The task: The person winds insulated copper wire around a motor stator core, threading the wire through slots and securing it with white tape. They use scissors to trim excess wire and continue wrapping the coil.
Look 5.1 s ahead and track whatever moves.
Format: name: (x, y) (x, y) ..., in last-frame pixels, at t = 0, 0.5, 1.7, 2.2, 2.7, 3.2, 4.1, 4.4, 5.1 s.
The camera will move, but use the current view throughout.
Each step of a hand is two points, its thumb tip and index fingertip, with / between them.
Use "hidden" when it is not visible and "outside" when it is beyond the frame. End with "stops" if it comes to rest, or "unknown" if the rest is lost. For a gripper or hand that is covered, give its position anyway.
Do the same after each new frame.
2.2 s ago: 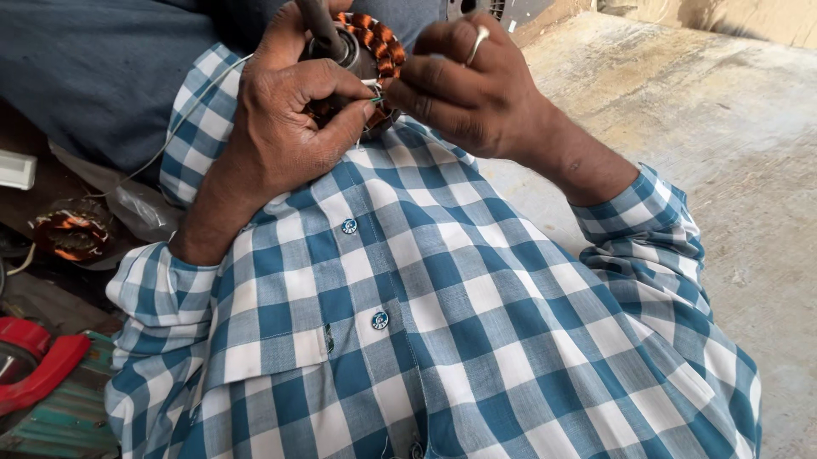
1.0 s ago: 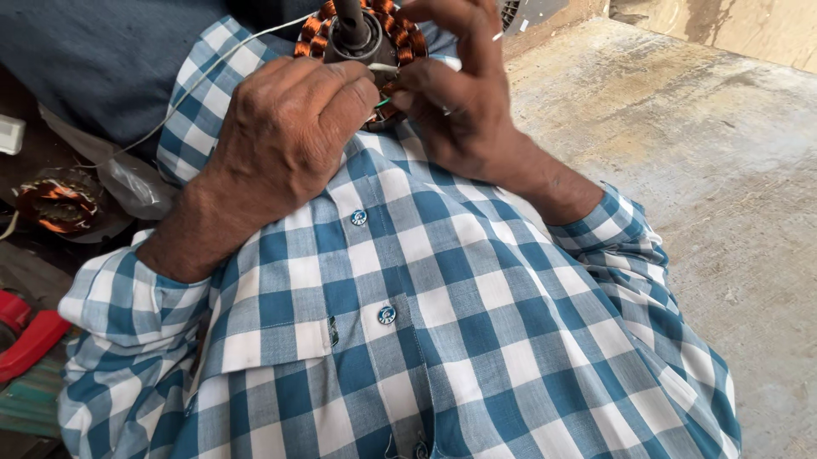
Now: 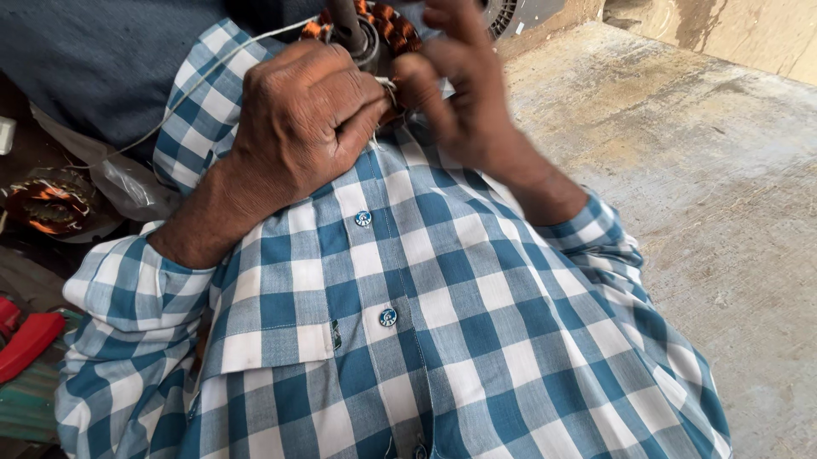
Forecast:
left hand: (385, 100)/(371, 95) (381, 103)/(370, 90) (365, 104)/(364, 91) (352, 104)/(361, 100) (349, 92)/(356, 93) (357, 92)/(362, 89) (321, 79)/(325, 75) (330, 83)/(327, 82) (306, 84)/(299, 69)
right hand: (401, 64)/(407, 76) (391, 93)/(396, 80) (393, 110)/(401, 97) (394, 125)/(379, 108) (379, 112)/(378, 106) (386, 102)/(381, 96) (383, 99)/(374, 92) (350, 96)/(358, 100) (408, 90)/(392, 80)

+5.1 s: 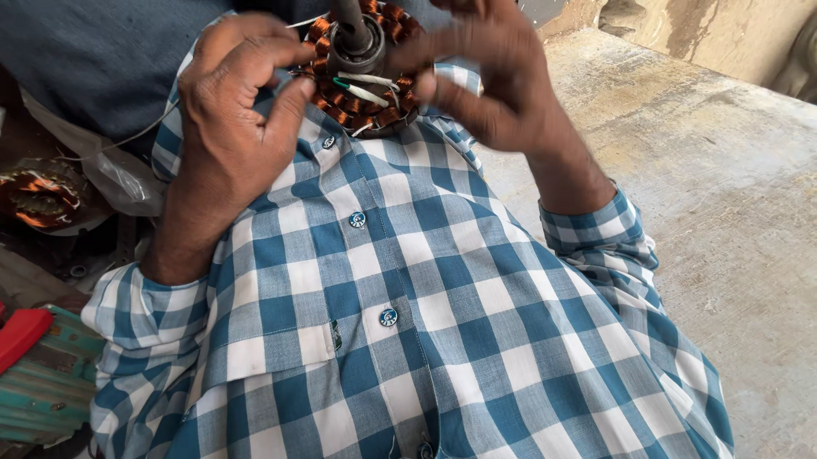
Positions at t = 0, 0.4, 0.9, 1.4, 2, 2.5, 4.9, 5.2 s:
copper-wound motor stator with shaft and leads: (364, 70) (364, 66) (365, 65) (361, 62) (360, 56) (357, 58) (370, 88) (370, 88)
short white insulating sleeve: hidden hidden hidden (460, 28) (458, 24) (449, 25) hidden (409, 36)
left hand: (306, 78)/(301, 62) (307, 77)/(304, 75) (335, 96)/(331, 81) (310, 82)/(307, 75) (320, 81)/(316, 78) (309, 103)/(294, 87) unknown
right hand: (412, 90)/(395, 79) (391, 117)/(376, 95) (378, 114)/(378, 91) (348, 108)/(339, 83) (345, 105)/(338, 78) (332, 121)/(334, 92) (426, 17)/outside (387, 56)/(394, 15)

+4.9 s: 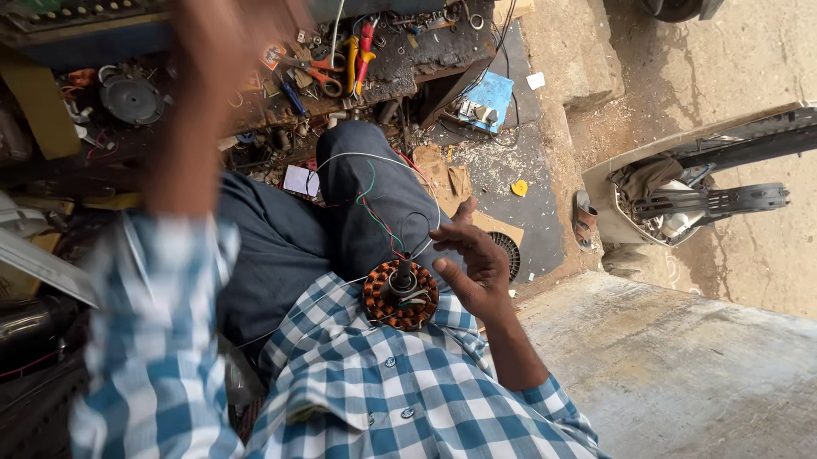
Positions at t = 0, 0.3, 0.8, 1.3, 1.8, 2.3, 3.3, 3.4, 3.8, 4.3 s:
short white insulating sleeve: hidden (421, 271) (413, 276) (416, 276) (453, 254) (533, 265) hidden hidden hidden (443, 302)
right hand: (435, 265)/(441, 233) (413, 282)/(415, 264) (408, 285)/(410, 272) (410, 286)/(412, 276) (451, 258)/(452, 252) (542, 266)/(530, 251) (446, 309)/(445, 288) (443, 309)/(442, 289) (430, 316)/(430, 301) (410, 343)/(401, 325)

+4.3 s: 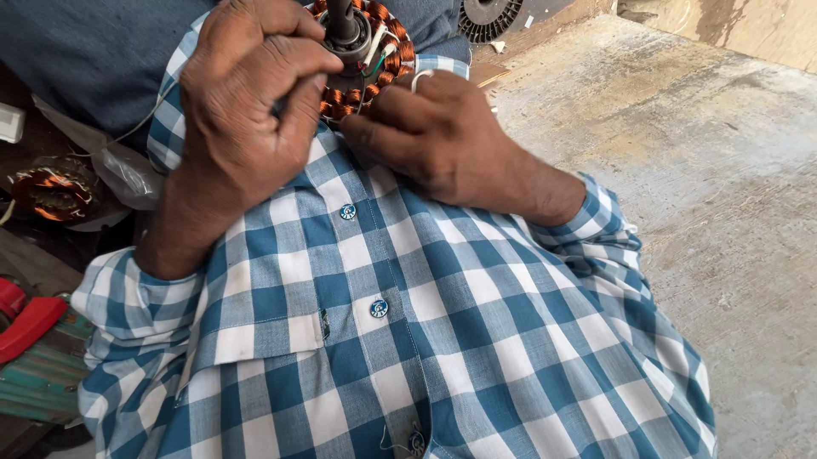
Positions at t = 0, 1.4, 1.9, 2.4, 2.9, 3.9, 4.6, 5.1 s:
short white insulating sleeve: (420, 78) hidden hidden (440, 44) (439, 45) (441, 38) (427, 55) (410, 57)
left hand: (320, 68)/(327, 62) (405, 73)/(390, 61) (398, 76)/(387, 71) (396, 71)/(384, 59) (395, 73)/(380, 62) (378, 68)/outside (369, 58)/(360, 64) (358, 54)/(349, 53)
right hand: (366, 147)/(349, 121) (417, 75)/(421, 50) (416, 84)/(413, 65) (443, 50)/(435, 20) (442, 51)/(435, 26) (438, 49)/(439, 38) (411, 69)/(413, 53) (389, 81)/(381, 63)

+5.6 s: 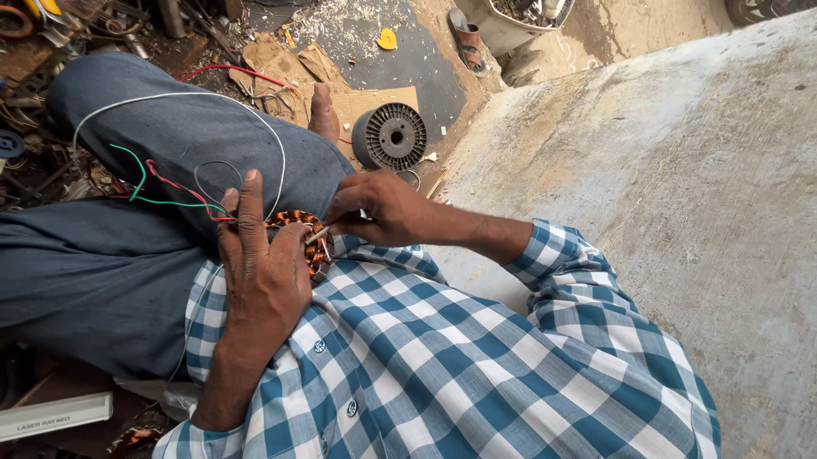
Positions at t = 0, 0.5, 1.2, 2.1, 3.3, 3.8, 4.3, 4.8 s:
copper-wound motor stator with shaft and leads: (296, 246) (297, 241) (305, 244) (304, 241) (297, 242) (301, 242) (297, 246) (340, 224)
short white insulating sleeve: (318, 233) (321, 239) hidden hidden hidden (362, 173) hidden hidden
left hand: (305, 244)/(301, 234) (314, 250)/(307, 242) (310, 254)/(303, 244) (295, 246)/(291, 234) (314, 249)/(307, 239) (317, 250)/(308, 237) (315, 244)/(306, 236) (103, 301)/(49, 276)
right hand: (332, 235)/(329, 223) (327, 244)/(332, 235) (324, 250)/(320, 236) (323, 245)/(314, 234) (320, 234)/(315, 230) (335, 240)/(330, 223) (341, 210)/(343, 196) (730, 133)/outside

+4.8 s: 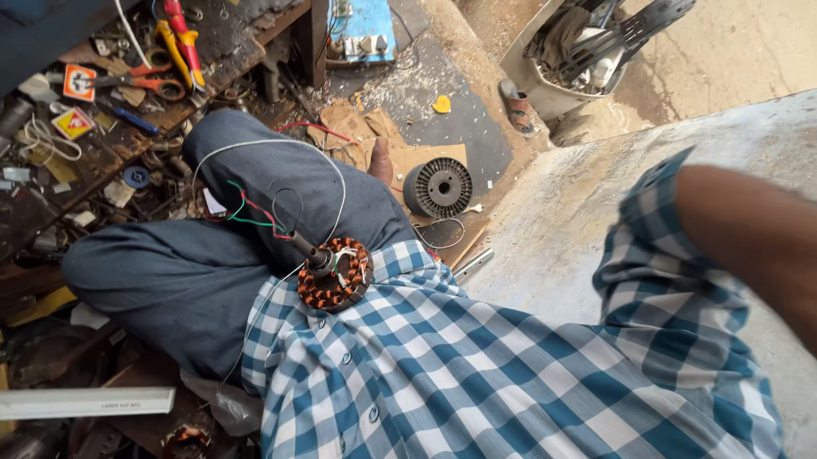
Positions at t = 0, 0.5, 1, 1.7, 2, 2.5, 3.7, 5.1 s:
copper-wound motor stator with shaft and leads: (334, 274) (334, 274) (334, 274) (334, 274) (334, 274) (334, 274) (374, 262) (373, 254)
left hand: (181, 296)/(147, 272) (216, 282)/(191, 264) (213, 185)/(191, 169) (191, 144)/(170, 130) (216, 168)/(199, 157) (215, 195)/(199, 186) (377, 280)/(374, 274) (399, 255)/(392, 253)
right hand: (733, 168)/outside (707, 174)/(783, 110) (442, 158)/(447, 117) (405, 154)/(405, 127) (566, 127)/(589, 76) unknown

